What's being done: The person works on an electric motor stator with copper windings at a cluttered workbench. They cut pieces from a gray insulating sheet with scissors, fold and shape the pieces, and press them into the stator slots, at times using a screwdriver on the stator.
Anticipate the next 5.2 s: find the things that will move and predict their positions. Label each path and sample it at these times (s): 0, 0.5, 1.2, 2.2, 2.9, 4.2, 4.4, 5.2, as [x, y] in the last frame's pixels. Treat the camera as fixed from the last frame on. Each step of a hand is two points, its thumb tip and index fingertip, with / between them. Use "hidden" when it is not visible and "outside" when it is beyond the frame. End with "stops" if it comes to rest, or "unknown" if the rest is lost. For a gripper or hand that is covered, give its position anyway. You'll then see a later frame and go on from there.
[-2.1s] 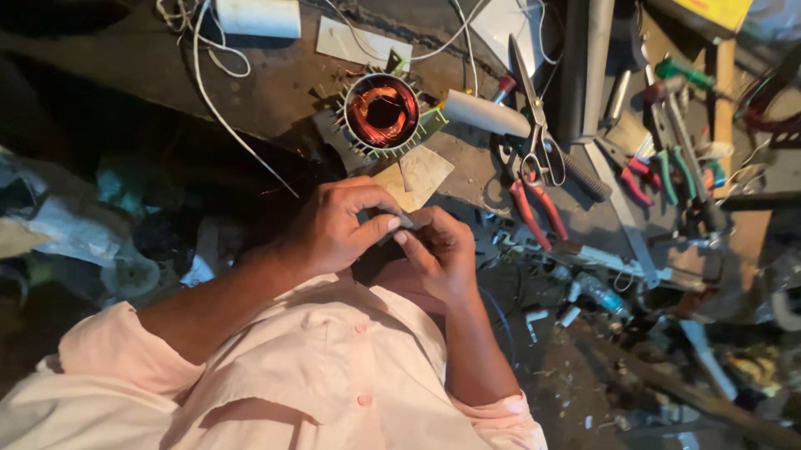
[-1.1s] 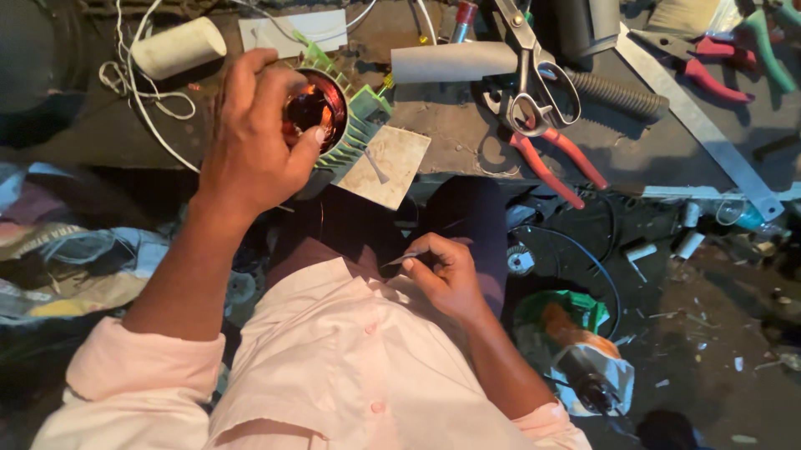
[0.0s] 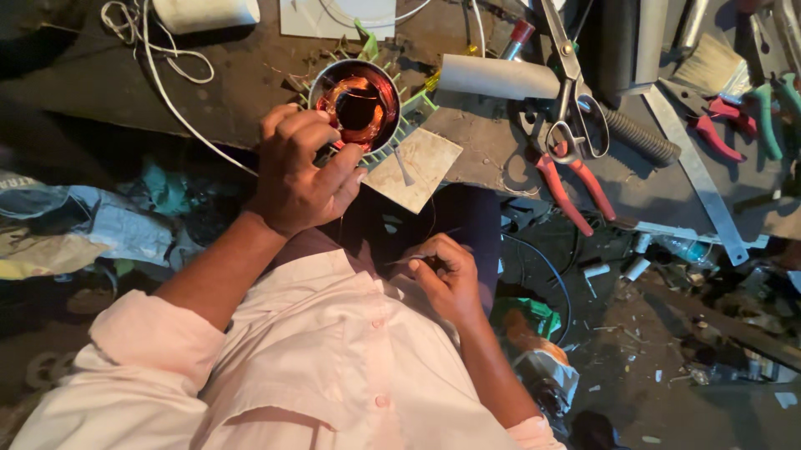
green motor stator with copper windings: [354, 108] [358, 111] [369, 110] [365, 119] [365, 119] [396, 115] [364, 105] [364, 105]
small gray insulation piece: [400, 261] [406, 261] [415, 272] [418, 278] [410, 276] [418, 279] [432, 287] [387, 331]
left hand: [362, 171]/[358, 153] [358, 130]/[356, 117] [390, 123]/[378, 112] [384, 82]/[363, 71] [378, 97]/[372, 95] [386, 93]/[392, 86] [365, 135]/[372, 105] [374, 326]/[386, 320]
right hand: [413, 260]/[415, 262] [413, 263]/[418, 265] [418, 276]/[422, 277] [423, 283]/[431, 283] [414, 278]/[417, 277] [425, 280]/[431, 278] [440, 289]/[444, 290] [413, 333]/[426, 325]

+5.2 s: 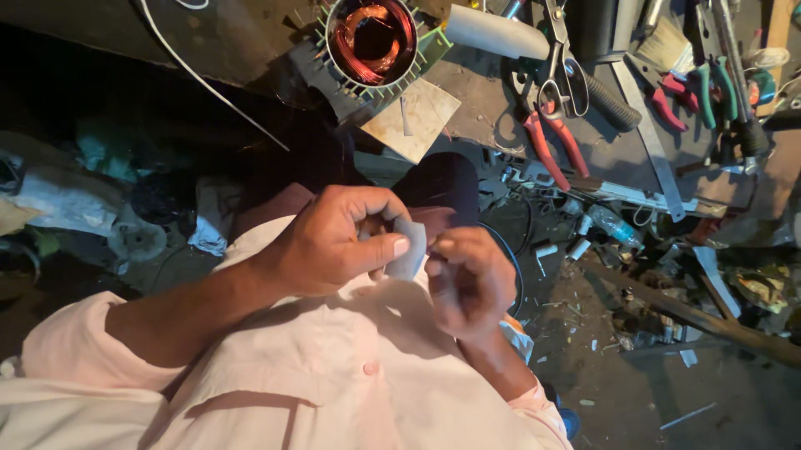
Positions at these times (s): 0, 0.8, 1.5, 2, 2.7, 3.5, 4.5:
rolled gray insulating sheet: hidden hidden [560, 78] [467, 193] [428, 158] [470, 180] [459, 206]
small gray insulation piece: [408, 250] [528, 264] [482, 258] [440, 233] [536, 214] [403, 207] [390, 227]
right hand: [432, 252]/[448, 240] [530, 276]/[529, 268] [479, 272]/[475, 264] [460, 219]/[454, 216] [521, 225]/[529, 219] [426, 220]/[438, 204] [414, 226]/[419, 217]

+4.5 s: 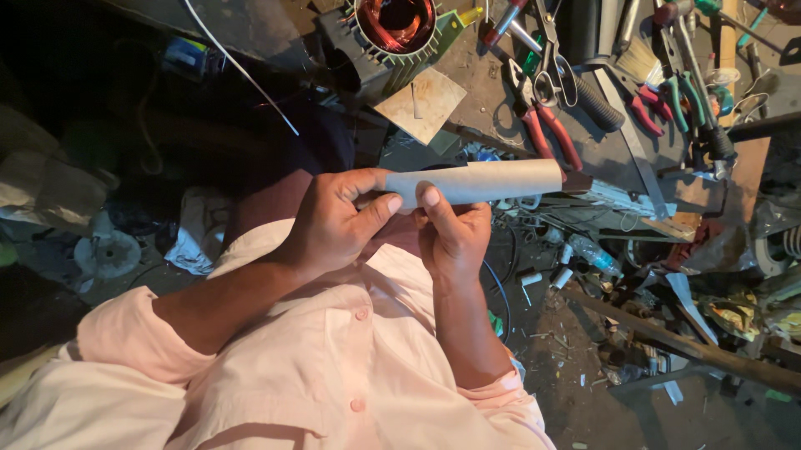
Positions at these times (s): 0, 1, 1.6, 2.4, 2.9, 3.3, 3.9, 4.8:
rolled gray insulating sheet: [471, 183] [470, 180] [469, 179] [463, 183] [408, 66] [377, 28] outside [543, 69]
large metal scissors: [549, 44] [549, 44] [549, 44] [549, 44] [549, 44] [549, 29] [547, 120] [486, 113]
small gray insulation piece: [407, 191] [405, 189] [404, 190] [402, 194] [344, 86] [327, 44] outside [483, 54]
left hand: [397, 200]/[408, 188] [391, 198]/[404, 188] [387, 196]/[406, 192] [385, 199]/[405, 196] [348, 98]/[358, 101] [327, 51]/[337, 46] outside [483, 52]/[488, 59]
right hand: [430, 192]/[435, 185] [432, 194]/[441, 187] [431, 195]/[439, 188] [427, 202]/[437, 195] [489, 137]/[499, 122] [537, 82]/[567, 68] [493, 206]/[493, 198] [458, 205]/[441, 187]

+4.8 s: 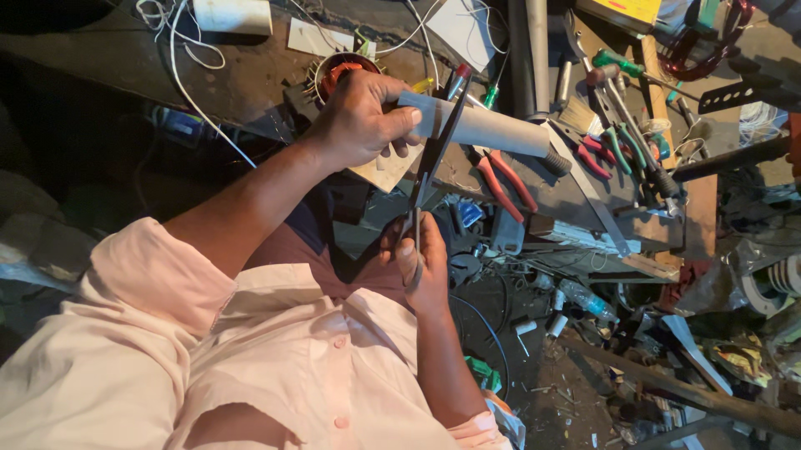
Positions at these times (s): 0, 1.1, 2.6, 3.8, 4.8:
rolled gray insulating sheet: [476, 125] [386, 53] stops
large metal scissors: [428, 162] [462, 132] [354, 195] [367, 203] [505, 217]
small gray insulation piece: [418, 115] [393, 204] [338, 137] [356, 147] [412, 238]
small gray insulation piece: hidden [398, 200] [356, 135] [364, 150] [412, 238]
left hand: [417, 113]/[424, 119] [389, 201]/[384, 206] [345, 145]/[357, 145] [362, 161]/[365, 161] [390, 253]/[406, 242]
right hand: [406, 244]/[398, 230] [404, 210]/[425, 201] [353, 302]/[351, 258] [343, 295]/[360, 269] [422, 255]/[450, 253]

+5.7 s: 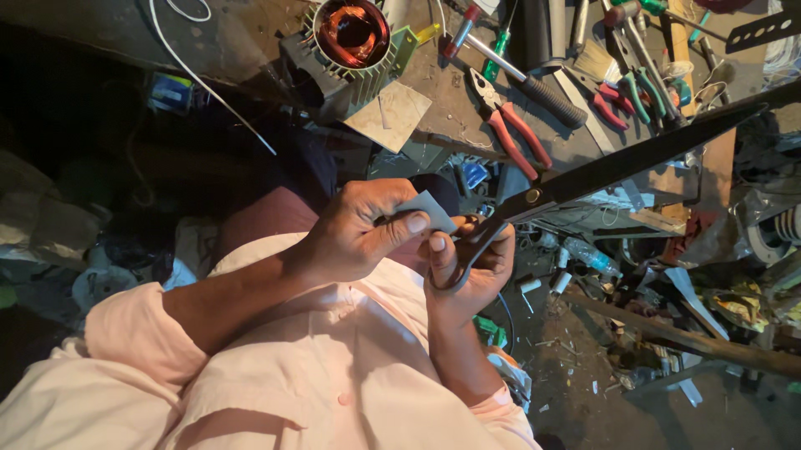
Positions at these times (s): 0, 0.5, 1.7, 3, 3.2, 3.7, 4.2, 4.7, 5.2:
large metal scissors: [551, 191] [502, 168] [404, 194] [418, 208] [480, 151] [541, 60] [546, 66] stops
small gray insulation piece: [427, 212] [402, 174] [379, 155] [370, 193] [346, 189] [317, 170] [340, 196] [316, 187] [333, 184]
small gray insulation piece: [427, 212] [402, 174] [383, 157] [370, 193] [346, 189] [317, 170] [340, 196] [316, 187] [333, 184]
left hand: [424, 221]/[429, 223] [407, 179]/[409, 183] [387, 158]/[386, 150] [374, 199]/[368, 217] [347, 191]/[344, 206] [318, 171]/[325, 183] [338, 195]/[344, 202] [315, 188]/[325, 193] [327, 191]/[338, 176]
right hand: [439, 240]/[469, 232] [426, 252]/[439, 232] [379, 294]/[393, 251] [410, 300]/[424, 262] [456, 234]/[475, 214] [543, 106]/[558, 91] [366, 80]/[358, 63] [364, 111]/[353, 97] [360, 190]/[350, 164]

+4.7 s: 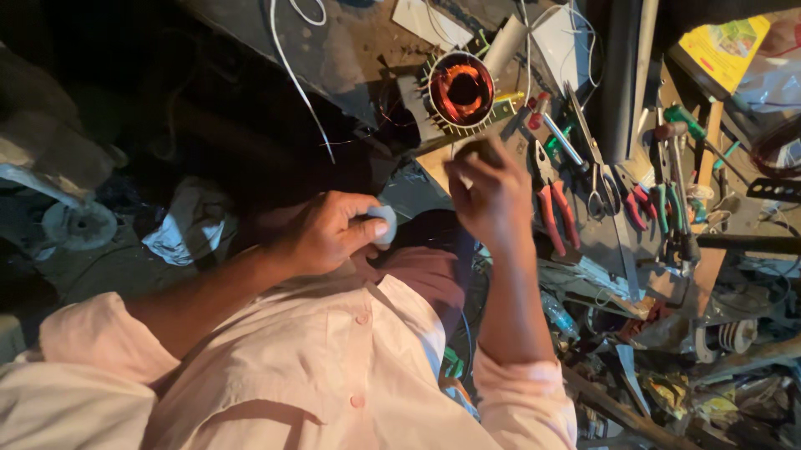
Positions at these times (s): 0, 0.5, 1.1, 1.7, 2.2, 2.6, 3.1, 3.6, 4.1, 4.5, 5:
small gray insulation piece: [383, 225] [403, 230] [422, 235] [420, 248] [421, 250] [421, 250] [491, 155] [481, 117] [476, 115] [472, 114] [475, 120]
small gray insulation piece: [383, 225] [403, 230] [400, 232] [420, 248] [421, 250] [415, 247] hidden hidden hidden hidden hidden
left hand: [383, 227]/[388, 232] [398, 236]/[411, 225] [394, 235]/[412, 210] [414, 241]/[419, 248] [414, 242]/[417, 255] [412, 235]/[408, 257] [375, 77]/[365, 90] unknown
right hand: [450, 173]/[447, 161] [422, 240]/[422, 216] [435, 240]/[439, 223] [449, 239]/[454, 227] [458, 262]/[455, 246] [434, 264]/[434, 251] [506, 169]/[506, 161] [491, 129]/[488, 117] [481, 122]/[476, 109] [485, 121]/[479, 104] [476, 123]/[482, 115]

